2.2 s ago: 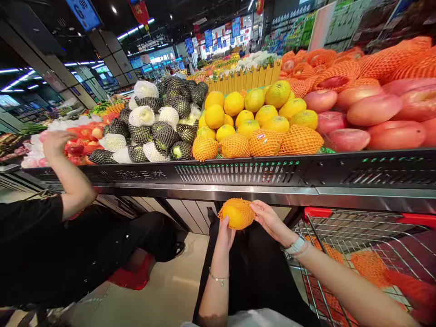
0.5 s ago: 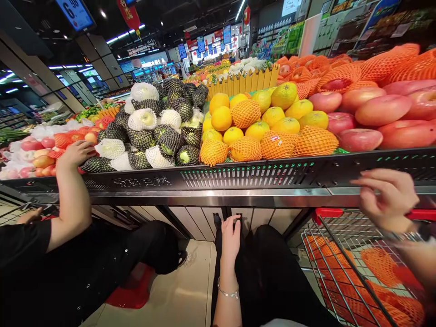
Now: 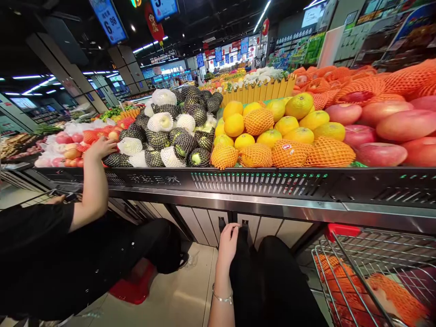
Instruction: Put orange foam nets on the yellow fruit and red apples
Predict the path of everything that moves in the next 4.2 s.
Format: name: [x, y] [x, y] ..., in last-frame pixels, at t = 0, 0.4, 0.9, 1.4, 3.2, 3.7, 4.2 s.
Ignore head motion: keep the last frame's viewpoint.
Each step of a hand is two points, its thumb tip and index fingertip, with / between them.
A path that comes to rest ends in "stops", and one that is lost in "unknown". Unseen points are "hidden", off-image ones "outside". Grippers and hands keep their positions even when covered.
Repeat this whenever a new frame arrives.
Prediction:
orange foam net with sticker: [353, 262] [309, 234] [265, 207] [265, 228] [227, 228] [244, 231] [262, 235]
yellow oval fruit: [299, 136] [299, 136] [299, 136] [299, 136] [300, 128] [301, 207] [282, 219]
left hand: [237, 227]/[242, 227] [246, 225]/[251, 225] [248, 232]/[261, 232] [258, 229]/[250, 222] [217, 208]/[222, 203] unknown

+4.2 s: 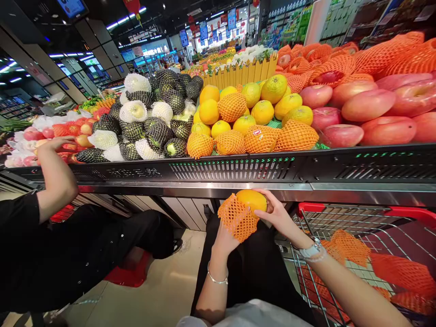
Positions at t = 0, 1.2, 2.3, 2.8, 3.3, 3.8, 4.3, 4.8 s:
orange foam net with sticker: [236, 218] [227, 223] [225, 229] [229, 227] [230, 228] [232, 228] [235, 225] [236, 225]
yellow oval fruit: [251, 203] [240, 224] [226, 229] [229, 227] [230, 227] [231, 225] [234, 225] [236, 223]
left hand: [253, 227]/[245, 206] [211, 224]/[235, 209] [226, 229]/[237, 227] [235, 224]/[242, 222] [219, 212]/[231, 213] [200, 229]/[208, 214] [223, 219]/[228, 208] [242, 237]/[231, 211]
right hand: [253, 211]/[253, 191] [241, 234]/[239, 208] [233, 227]/[230, 212] [236, 228]/[230, 212] [236, 222]/[233, 216] [240, 213]/[233, 216] [239, 211]/[229, 215] [242, 210]/[235, 210]

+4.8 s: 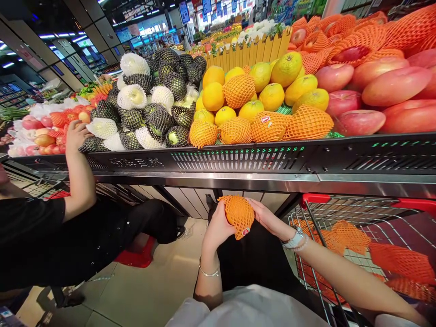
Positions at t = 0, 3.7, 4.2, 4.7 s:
orange foam net with sticker: [239, 215] [281, 100] stops
yellow oval fruit: [239, 213] [281, 100] stops
left hand: [244, 227]/[234, 201] [244, 210]/[248, 202] [238, 207]/[242, 201] [229, 200]/[234, 198]
right hand: [245, 200]/[237, 201] [300, 121]/[301, 115] unknown

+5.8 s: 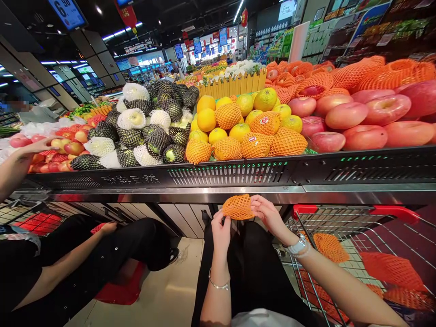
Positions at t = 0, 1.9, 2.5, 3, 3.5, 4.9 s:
orange foam net: [238, 207] hidden [231, 217] [229, 220] [224, 219] [235, 208]
yellow oval fruit: [206, 120] [217, 148] [246, 212] [232, 214] [224, 212] [233, 209]
right hand: [251, 204]/[248, 204] [210, 162]/[221, 128] [243, 225]/[246, 201] [240, 227]/[239, 204] [237, 227]/[238, 227] [247, 209]/[250, 211]

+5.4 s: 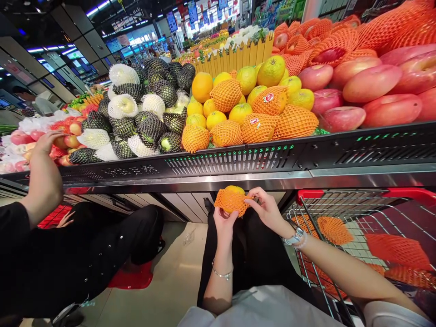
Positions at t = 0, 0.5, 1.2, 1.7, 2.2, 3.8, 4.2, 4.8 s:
orange foam net: [231, 202] [236, 201] [246, 193] [239, 208] [237, 204] [251, 83] stops
yellow oval fruit: [232, 198] [237, 201] [246, 193] [239, 205] [237, 203] [251, 83] stops
orange foam net: [334, 230] [334, 230] [334, 230] [334, 230] [334, 230] [334, 230] [291, 217] [224, 196]
left hand: [237, 208]/[225, 195] [243, 211]/[231, 196] [225, 206]/[221, 194] [233, 206]/[231, 195] [235, 204]/[225, 193] [220, 198]/[223, 191] [216, 199]/[219, 194] [219, 207]/[216, 201]
right hand: [245, 198]/[248, 199] [253, 190]/[249, 192] [256, 185]/[251, 180] [245, 198]/[237, 190] [250, 194]/[244, 179] [346, 211]/[351, 212] unknown

